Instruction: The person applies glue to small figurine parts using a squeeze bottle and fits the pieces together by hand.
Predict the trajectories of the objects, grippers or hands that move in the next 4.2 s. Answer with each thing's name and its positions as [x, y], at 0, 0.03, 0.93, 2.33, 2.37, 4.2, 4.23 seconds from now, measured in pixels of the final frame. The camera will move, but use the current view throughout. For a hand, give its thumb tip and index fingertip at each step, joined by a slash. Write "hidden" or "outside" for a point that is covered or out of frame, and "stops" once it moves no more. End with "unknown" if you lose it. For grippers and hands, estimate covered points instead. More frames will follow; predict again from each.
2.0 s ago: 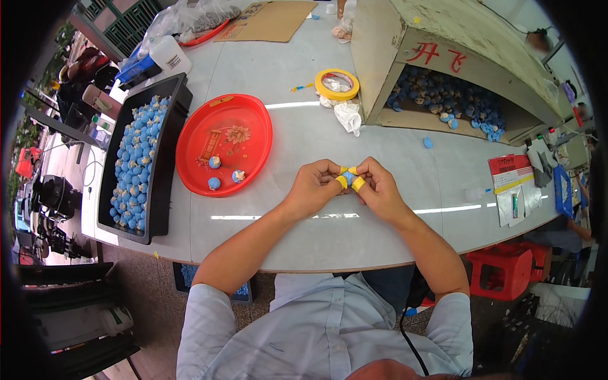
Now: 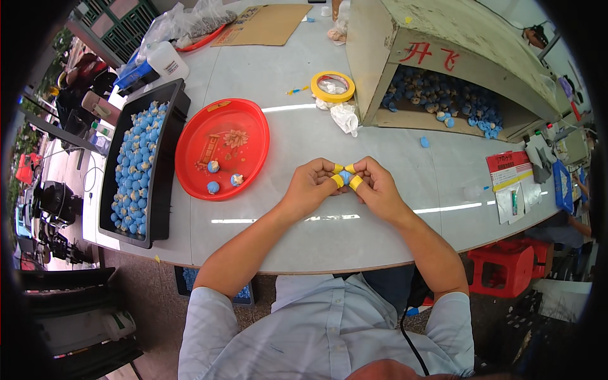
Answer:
right hand: [353, 179]/[352, 173] [353, 179]/[352, 173] [353, 180]/[352, 175] [352, 178]/[351, 174] [352, 178]/[351, 174] [337, 196]/[354, 176] [337, 196]/[354, 176]

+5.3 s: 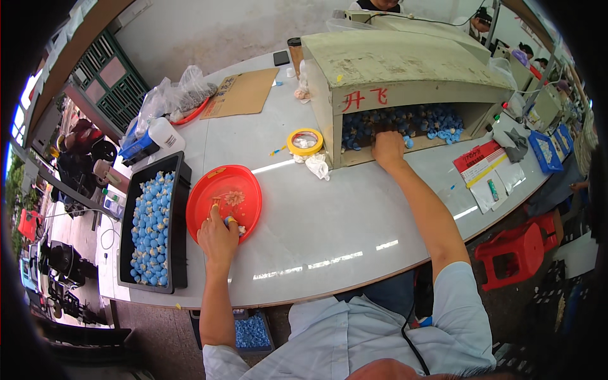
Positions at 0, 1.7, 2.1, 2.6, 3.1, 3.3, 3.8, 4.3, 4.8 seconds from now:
blue figurine head: hidden [321, 219] [329, 231] [332, 230] [334, 232] stops
glue squeeze bottle with blue nozzle: [441, 195] [441, 195] [448, 198] [384, 208] [375, 229] [368, 239] [361, 241] stops
left hand: [229, 220]/[216, 209] [321, 220]/[324, 211] [327, 232]/[331, 223] [331, 233]/[334, 223] [332, 235]/[336, 227] [332, 241]/[337, 230] [334, 243]/[338, 233] [334, 238]/[337, 232] [334, 238]/[337, 232]
right hand: [380, 146]/[382, 143] [368, 224]/[365, 207] [441, 200]/[458, 189] [383, 211]/[386, 202] [367, 232]/[370, 219] [361, 238]/[365, 225] [354, 241]/[358, 232] [351, 245]/[356, 236] [351, 246]/[357, 236]

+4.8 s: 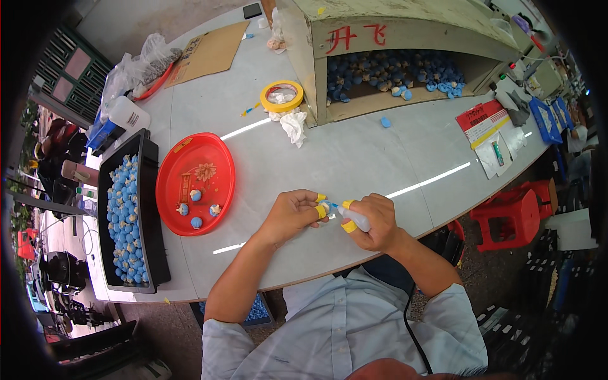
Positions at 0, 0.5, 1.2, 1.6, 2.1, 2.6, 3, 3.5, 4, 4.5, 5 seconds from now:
blue figurine head: [324, 207] [323, 205] [322, 205] [320, 198] [323, 201] [323, 200] [324, 200] [323, 201] [316, 193] [302, 174] [305, 177]
glue squeeze bottle with blue nozzle: [356, 218] [358, 222] [356, 219] [375, 213] [363, 217] [376, 215] [407, 187] [455, 157] stops
small blue figurine cap piece: [386, 122] [386, 122] [386, 122] [386, 122] [386, 122] [386, 122] [386, 122] [386, 122] [386, 122] [334, 171] [316, 180]
left hand: [325, 208]/[327, 200] [323, 207]/[326, 198] [322, 206]/[324, 197] [318, 202]/[320, 190] [324, 208]/[322, 192] [324, 209]/[322, 193] [326, 210]/[324, 191] [321, 205]/[321, 193] [316, 197]/[315, 186] [301, 177]/[298, 169] [304, 180]/[301, 172]
right hand: [345, 219]/[352, 208] [347, 221]/[354, 210] [346, 219]/[352, 209] [363, 214]/[370, 203] [354, 216]/[361, 204] [366, 216]/[375, 203] [401, 190]/[407, 173] [449, 157]/[458, 152] [406, 140]/[403, 126] [343, 162]/[334, 154] [324, 177]/[319, 170]

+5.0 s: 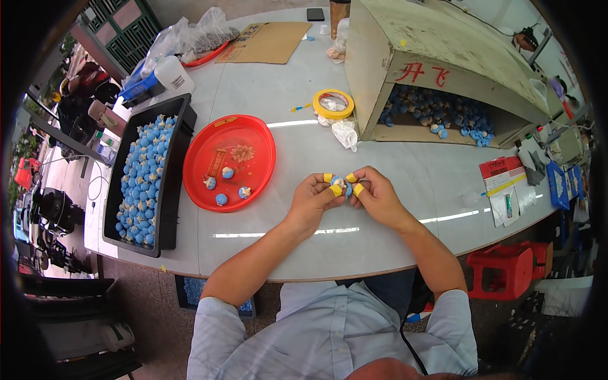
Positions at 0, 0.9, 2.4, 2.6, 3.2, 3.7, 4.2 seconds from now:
blue figurine head: [338, 183] [345, 185] [352, 194] [352, 194] [350, 193] [340, 191] [339, 194]
left hand: [338, 186]/[335, 178] [338, 187]/[341, 181] [345, 193]/[350, 187] [346, 194]/[349, 188] [343, 189]/[348, 190] [333, 184]/[340, 187] [334, 184]/[338, 191]
right hand: [355, 188]/[352, 181] [357, 188]/[358, 174] [364, 198]/[361, 185] [365, 198]/[361, 185] [357, 196]/[358, 182] [349, 181]/[350, 193] [343, 180]/[346, 195]

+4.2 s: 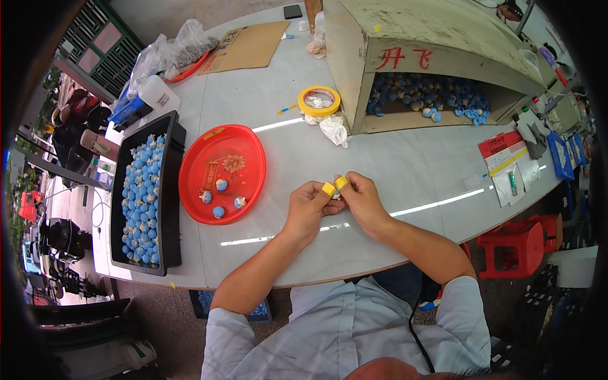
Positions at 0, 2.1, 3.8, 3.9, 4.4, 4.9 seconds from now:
blue figurine head: [335, 193] [339, 196] [334, 179] [334, 180] [337, 186] [338, 190]
small blue figurine cap piece: [336, 193] [340, 195] [334, 177] [333, 178] [337, 185] [338, 189]
left hand: [329, 184]/[333, 190] [333, 185]/[336, 193] [325, 176]/[328, 175] [326, 177]/[328, 175] [332, 187]/[334, 182] [335, 192]/[333, 188]
right hand: [337, 179]/[342, 193] [344, 181]/[351, 196] [342, 183]/[340, 177] [345, 182]/[341, 174] [345, 185]/[340, 180] [345, 190]/[341, 188]

